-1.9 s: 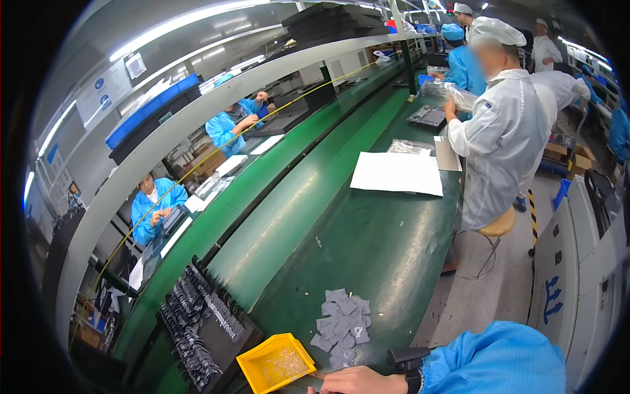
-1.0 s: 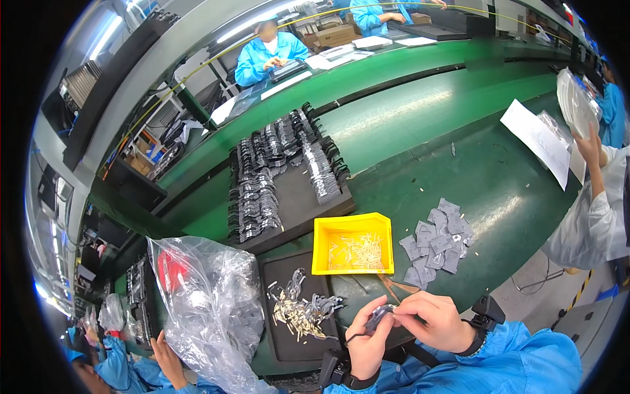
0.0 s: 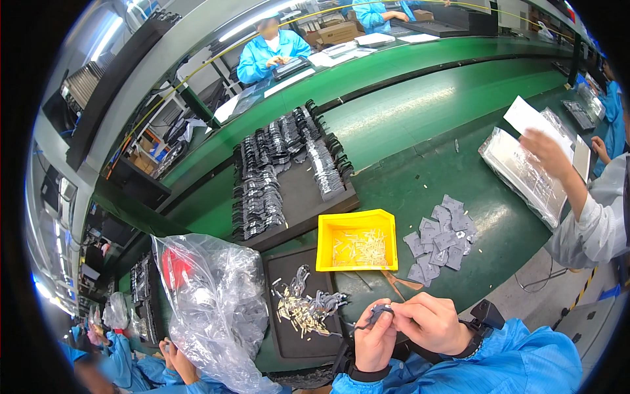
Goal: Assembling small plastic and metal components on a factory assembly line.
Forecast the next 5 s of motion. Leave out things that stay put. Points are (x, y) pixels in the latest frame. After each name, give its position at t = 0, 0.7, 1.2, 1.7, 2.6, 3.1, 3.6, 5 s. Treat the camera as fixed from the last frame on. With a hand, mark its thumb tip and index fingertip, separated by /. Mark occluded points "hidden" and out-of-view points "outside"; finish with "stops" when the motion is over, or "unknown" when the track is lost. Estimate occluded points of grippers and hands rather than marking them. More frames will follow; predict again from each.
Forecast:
gray fabric-covered part with black cable: (379, 312) (379, 315) (380, 315) (378, 311) (384, 317) (389, 311) (383, 310) (384, 300)
left hand: (385, 315)/(383, 300) (387, 319)/(385, 305) (389, 319)/(386, 305) (382, 313)/(374, 296) (395, 318)/(387, 303) (388, 316)/(390, 305) (376, 308)/(384, 301) (374, 304)/(378, 297)

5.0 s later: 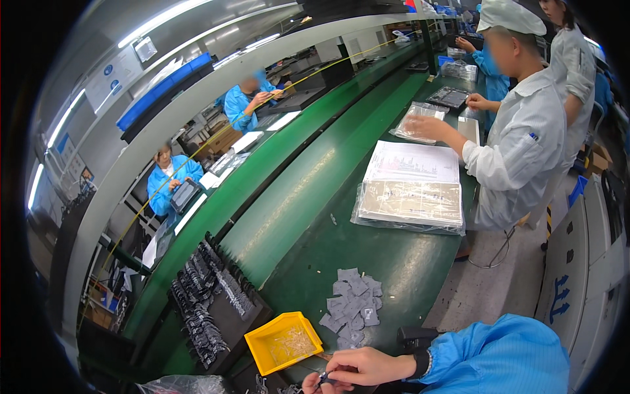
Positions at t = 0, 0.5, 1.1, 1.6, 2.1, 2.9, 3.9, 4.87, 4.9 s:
gray fabric-covered part with black cable: (324, 377) (326, 377) (324, 386) (327, 374) (328, 376) (333, 377) (226, 279) (229, 284) (228, 284)
left hand: (319, 383)/(321, 376) (333, 381)/(326, 377) (331, 381)/(323, 378) (329, 380)/(309, 375) (327, 379)/(326, 375) (331, 382)/(328, 378) (369, 391)/(366, 388) (375, 393)/(372, 389) (375, 393)/(372, 389)
right hand: (335, 377)/(329, 372) (336, 375)/(328, 369) (339, 379)/(330, 376) (340, 371)/(333, 366) (341, 373)/(332, 368) (342, 372)/(336, 369) (241, 274)/(240, 270) (226, 281)/(224, 279) (225, 280)/(223, 278)

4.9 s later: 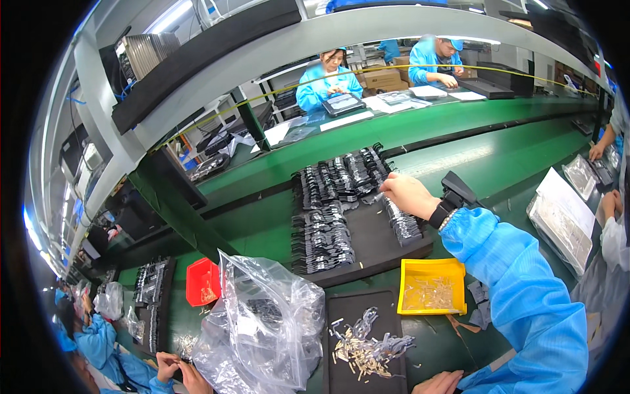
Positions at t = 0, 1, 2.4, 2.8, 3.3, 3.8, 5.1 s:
gray fabric-covered part with black cable: hidden (368, 222) (402, 303) (411, 344) (409, 344) (407, 345) (401, 255)
right hand: (388, 195)/(385, 192) (374, 223)/(366, 222) (416, 294)/(406, 295) (429, 337)/(421, 340) (428, 342)/(422, 338) (424, 339)/(420, 333) (413, 264)/(409, 258)

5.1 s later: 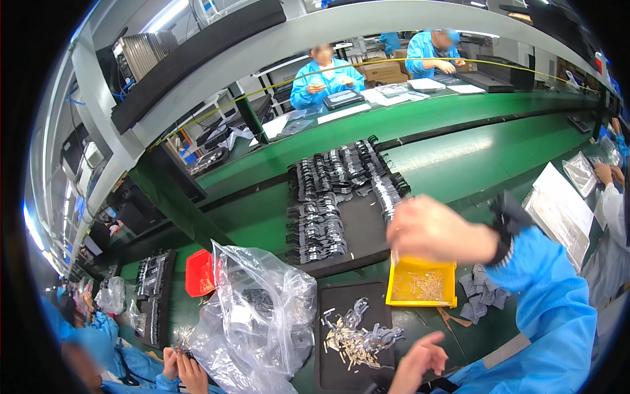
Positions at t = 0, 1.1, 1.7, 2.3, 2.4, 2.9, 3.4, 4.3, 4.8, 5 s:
gray fabric-covered part with black cable: (394, 246) (358, 177) hidden hidden hidden hidden hidden hidden hidden hidden
left hand: (425, 347)/(440, 336) (458, 370)/(460, 363) (459, 370)/(460, 364) (457, 370)/(459, 363) (457, 370)/(460, 364) (456, 370)/(458, 363) (457, 369)/(459, 363) (360, 355)/(352, 346) (340, 347)/(336, 346) (338, 348)/(334, 346)
right hand: (406, 255)/(402, 250) (370, 192)/(371, 190) (368, 187)/(371, 187) (373, 189)/(370, 184) (374, 189)/(369, 184) (374, 185)/(370, 181) (382, 169)/(380, 168) (437, 381)/(437, 377) (433, 372)/(434, 370) (433, 373)/(434, 370)

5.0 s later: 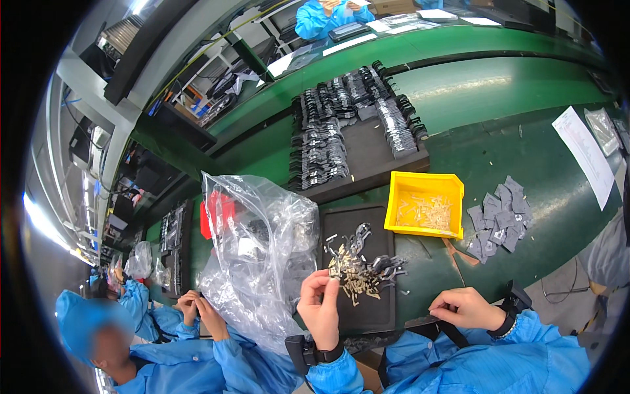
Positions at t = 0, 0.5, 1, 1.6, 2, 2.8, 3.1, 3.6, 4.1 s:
small metal connector: (334, 277) (352, 278) (408, 279) (427, 263) (428, 246) (415, 241) (414, 242) (409, 234) (422, 238)
short black cable: (419, 320) (425, 316) (431, 263) (434, 256) (431, 245) (418, 244) (417, 245) (421, 244) (409, 231)
left hand: (336, 279)/(332, 277) (355, 286)/(349, 271) (409, 287)/(407, 272) (422, 268)/(423, 261) (424, 253)/(422, 247) (413, 248)/(413, 243) (410, 247)/(413, 244) (407, 244)/(407, 231) (418, 251)/(418, 233)
right hand: (434, 314)/(435, 310) (421, 312)/(418, 303) (422, 272)/(417, 276) (436, 265)/(434, 257) (438, 243)/(438, 241) (427, 246)/(428, 239) (425, 245)/(427, 240) (438, 214)/(441, 208) (428, 237)/(428, 233)

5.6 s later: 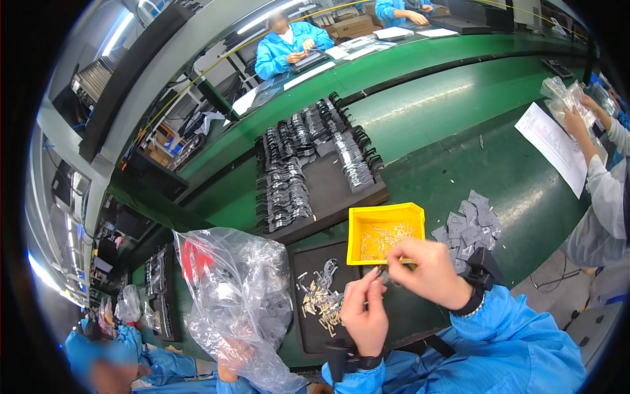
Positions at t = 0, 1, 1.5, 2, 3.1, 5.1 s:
small metal connector: (379, 272) (378, 275) (380, 277) (375, 279) (375, 274) (469, 326)
short black cable: (383, 269) (387, 258) (388, 258) (382, 269) (383, 267) (471, 337)
left hand: (375, 283)/(372, 272) (378, 286)/(369, 274) (378, 287)/(371, 275) (372, 284)/(361, 274) (382, 283)/(366, 269) (453, 276)/(444, 258)
right hand: (392, 259)/(395, 257) (393, 282)/(390, 275) (393, 286)/(390, 280) (398, 265)/(398, 263) (397, 266)/(404, 259) (472, 339)/(475, 340)

